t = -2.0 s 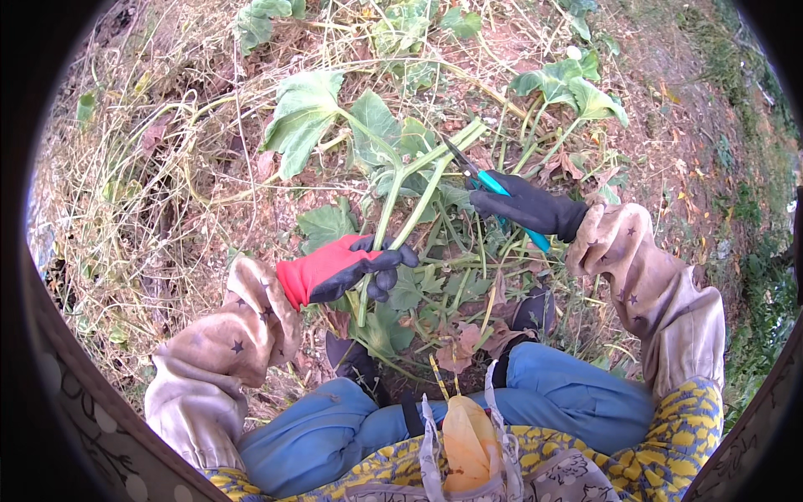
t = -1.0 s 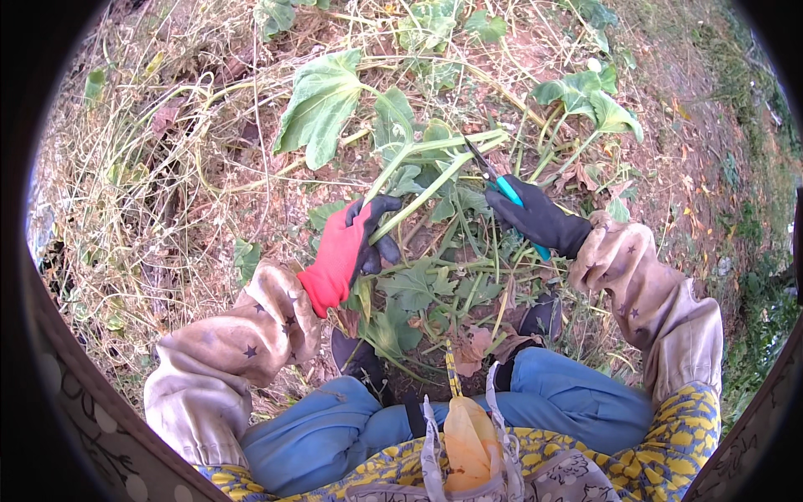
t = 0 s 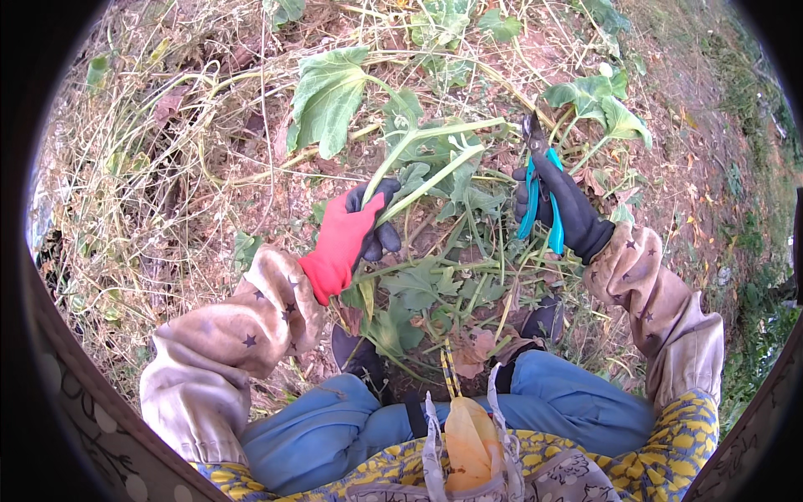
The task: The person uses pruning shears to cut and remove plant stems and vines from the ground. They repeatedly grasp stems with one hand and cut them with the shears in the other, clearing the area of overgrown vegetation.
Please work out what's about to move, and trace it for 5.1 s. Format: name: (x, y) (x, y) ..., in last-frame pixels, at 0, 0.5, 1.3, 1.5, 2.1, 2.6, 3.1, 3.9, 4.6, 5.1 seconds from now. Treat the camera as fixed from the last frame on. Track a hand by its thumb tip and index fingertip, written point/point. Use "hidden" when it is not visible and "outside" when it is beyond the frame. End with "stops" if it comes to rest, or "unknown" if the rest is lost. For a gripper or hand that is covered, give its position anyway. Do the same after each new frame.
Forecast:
teal-handled pruning shears: (540, 169) (492, 214) (489, 200) (493, 199) (486, 216) (489, 219) (480, 232) (491, 215) (508, 246) (554, 236)
bunch of green stems with leaves: (401, 176) (408, 181) (415, 200) (410, 195) (423, 214) (411, 202) (448, 117) hidden hidden hidden
green vine with a leaf and tendrils: hidden hidden hidden hidden (424, 266) (424, 266) (424, 266) (381, 266) (351, 187) (345, 177)
left hand: (383, 189)/(395, 185) (395, 200)/(406, 193) (399, 230)/(413, 215) (393, 223)/(406, 210) (403, 245)/(406, 217) (391, 209)/(400, 202) (402, 109)/(436, 93) (349, 289)/(341, 267) (297, 184)/(300, 185) (278, 174)/(280, 173)
right hand: (537, 159)/(515, 180) (483, 228)/(484, 243) (489, 199)/(478, 228) (491, 203)/(483, 227) (474, 238)/(484, 242) (484, 241)/(476, 238) (475, 254)/(471, 249) (490, 229)/(485, 239) (499, 259)/(519, 280) (548, 248)/(556, 260)

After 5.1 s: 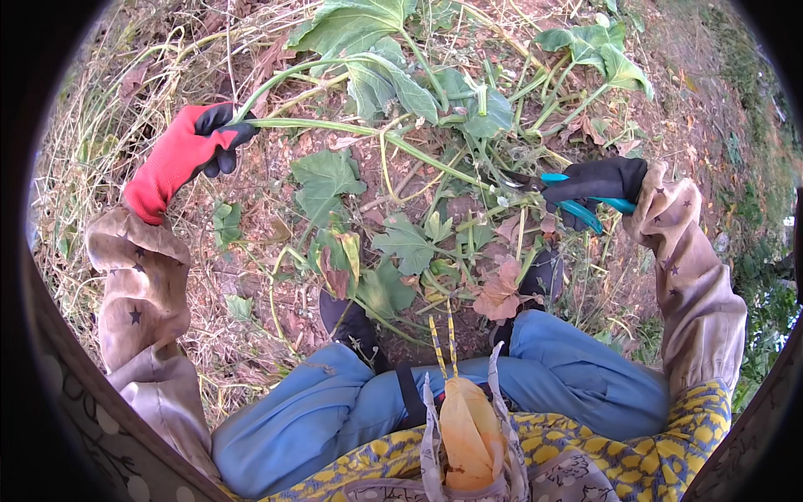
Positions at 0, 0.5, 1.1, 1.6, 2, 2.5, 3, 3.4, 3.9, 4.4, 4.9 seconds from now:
teal-handled pruning shears: (552, 186) (492, 188) (479, 179) (445, 168) (452, 179) (444, 157) (487, 123) (466, 163) (462, 144) (514, 106) (528, 117)
green vine with a leaf and tendrils: (314, 123) (302, 116) (291, 115) (302, 126) (309, 110) (358, 127) (392, 99) (404, 83) (422, 90) (471, 72) (471, 72)
left hand: (244, 131)/(247, 130) (247, 123)/(254, 124) (246, 127)/(254, 127) (261, 137)/(271, 135) (277, 133)/(285, 139) (332, 161)/(345, 159) (306, 154)/(325, 137) (329, 149)/(349, 145) (350, 158)/(369, 144) (386, 200)/(393, 174) (447, 221)/(470, 183)
right hand: (547, 197)/(554, 211) (483, 176)/(480, 219) (472, 174)/(465, 213) (441, 158)/(426, 204) (446, 187)/(433, 208) (440, 169)/(426, 185) (475, 126)/(470, 156) (451, 181)/(450, 178) (446, 160)/(451, 169) (499, 115)/(489, 127) (519, 130)/(496, 126)

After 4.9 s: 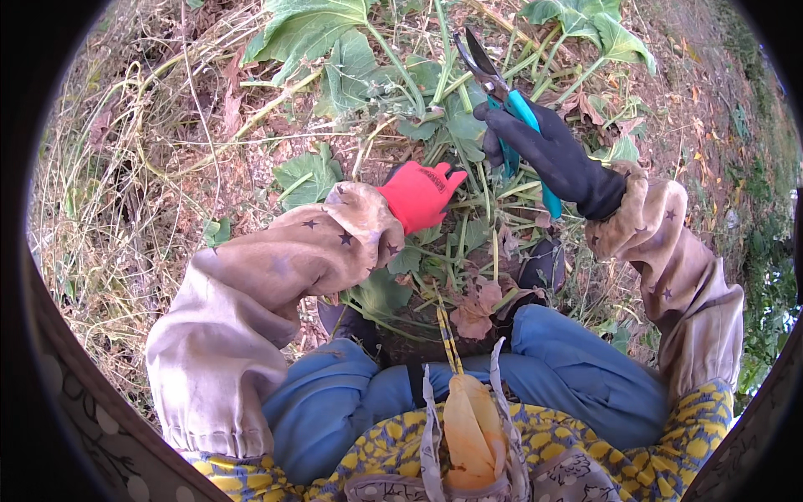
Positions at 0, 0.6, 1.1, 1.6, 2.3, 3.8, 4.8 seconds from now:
teal-handled pruning shears: (512, 104) (487, 155) (462, 214) (448, 210) (439, 143) (598, 50) (533, 89)
short green stem: hidden (417, 180) (375, 196) (377, 214) hidden hidden hidden
long pale yellow vine: (261, 114) (261, 114) (261, 114) (261, 114) (273, 116) (281, 170) (309, 185)
large green leaf cutting: (314, 25) (314, 25) (314, 25) (314, 25) (314, 25) outside outside
left hand: (439, 215)/(461, 173) (391, 236)/(392, 211) (354, 222)/(354, 218) (366, 231)/(359, 225) (308, 113)/(280, 77) (345, 166)/(325, 145) (368, 197)/(340, 188)
right hand: (501, 121)/(477, 116) (478, 178)/(478, 181) (452, 238)/(488, 254) (436, 230)/(460, 242) (426, 152)/(466, 176) (583, 27)/(590, 51) (519, 79)/(524, 117)

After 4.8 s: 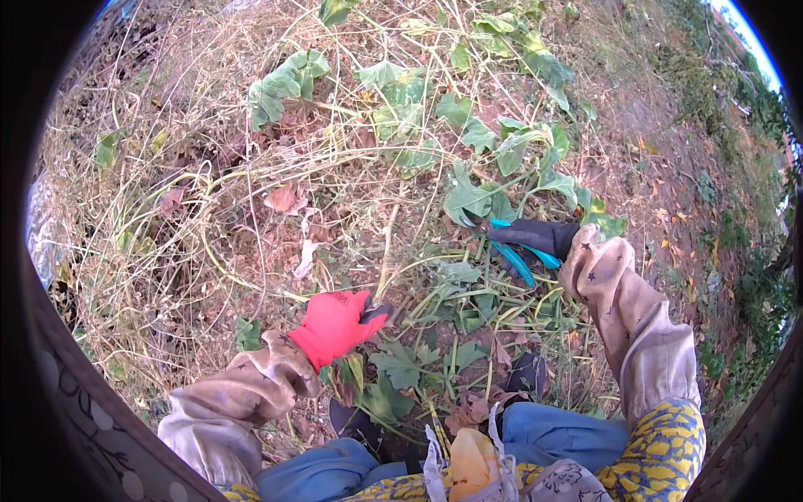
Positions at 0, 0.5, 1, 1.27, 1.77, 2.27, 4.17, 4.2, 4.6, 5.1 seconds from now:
teal-handled pruning shears: (502, 233) (475, 236) (453, 236) (424, 235) (449, 223) (449, 241) (432, 230) (431, 232) (451, 259) (434, 285)
long pale yellow vine: (339, 305) (328, 296) (366, 308) (372, 312) (390, 293) (403, 337) (352, 293) (352, 294) (358, 307) (360, 322)
left hand: (383, 318)/(363, 309) (380, 305)/(358, 298) (419, 316)/(396, 308) (428, 323)/(408, 309) (390, 313)/(377, 279) (399, 353)/(389, 333) (357, 302)/(356, 305) (358, 306)/(356, 306) (360, 325)/(356, 315) (360, 340)/(355, 305)
right hand: (490, 229)/(497, 256) (458, 232)/(468, 255) (445, 227)/(443, 252) (419, 232)/(409, 240) (438, 218)/(434, 223) (442, 258)/(434, 256) (414, 232)/(431, 252) (416, 234)/(433, 252) (439, 272)/(454, 286) (422, 300)/(440, 310)

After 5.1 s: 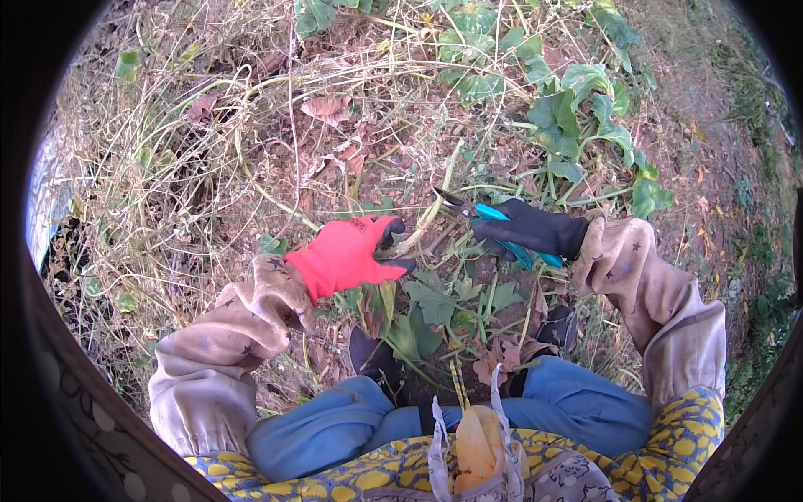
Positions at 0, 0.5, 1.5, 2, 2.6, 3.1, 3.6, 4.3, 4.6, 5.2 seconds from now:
teal-handled pruning shears: (489, 216) (504, 209) (497, 224) (507, 210) (516, 207) (514, 248) (451, 214) (403, 224) (393, 219) (407, 228)
long pale yellow vine: (401, 247) (381, 238) (420, 178) (369, 199) (352, 192) (360, 190) (354, 195) (348, 196) (341, 201) (283, 183)
left hand: (400, 267)/(397, 228) (357, 248)/(365, 228) (407, 202)/(403, 198) (347, 189)/(347, 165) (314, 194)/(315, 176) (329, 194)/(322, 181) (329, 201)/(326, 185) (338, 205)/(327, 190) (336, 211)/(328, 195) (337, 229)/(332, 206)
right hand: (476, 230)/(490, 244) (489, 222)/(507, 241) (485, 245)/(495, 230) (495, 222)/(497, 235) (522, 243)/(500, 214) (505, 258)/(517, 272) (443, 215)/(447, 240) (396, 223)/(398, 252) (380, 216)/(384, 248) (397, 233)/(407, 259)

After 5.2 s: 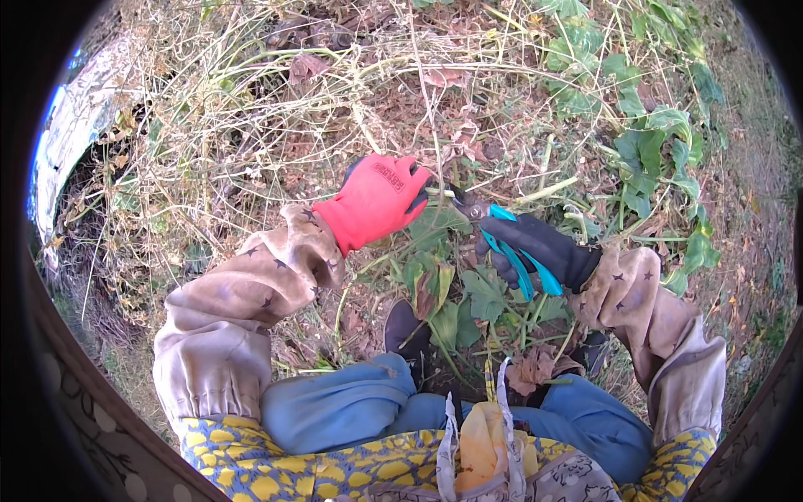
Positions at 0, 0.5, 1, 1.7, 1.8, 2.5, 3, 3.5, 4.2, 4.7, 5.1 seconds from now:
teal-handled pruning shears: (494, 222) (500, 245) (517, 264) (487, 245) (497, 251) (533, 248) (540, 240) (524, 230) (450, 208) (435, 202) (464, 198)
long pale yellow vine: (374, 144) (384, 175) (410, 213) (426, 235) (414, 246) hidden hidden hidden hidden hidden hidden
tangle of dry vines: (339, 100) (339, 100) (339, 100) (339, 100) (339, 100) (339, 100) (298, 45) (261, 124) (274, 186) (281, 180) (283, 181)
left hand: (419, 204)/(420, 181) (423, 247)/(427, 221) (447, 306)/(451, 289) (445, 291)/(453, 276) (441, 302)/(451, 279) (385, 91)/(374, 61) (359, 46)/(340, 37) (348, 123)/(326, 106) (382, 204)/(371, 189) (379, 217)/(371, 198) (373, 227)/(378, 194)
right hand: (485, 225)/(485, 252) (491, 256)/(499, 280) (511, 288)/(518, 261) (486, 258)/(498, 240) (494, 265)/(506, 248) (525, 266)/(542, 253) (527, 259)/(541, 242) (509, 251)/(513, 230) (445, 213)/(443, 233) (424, 201)/(430, 230) (450, 213)/(451, 223)

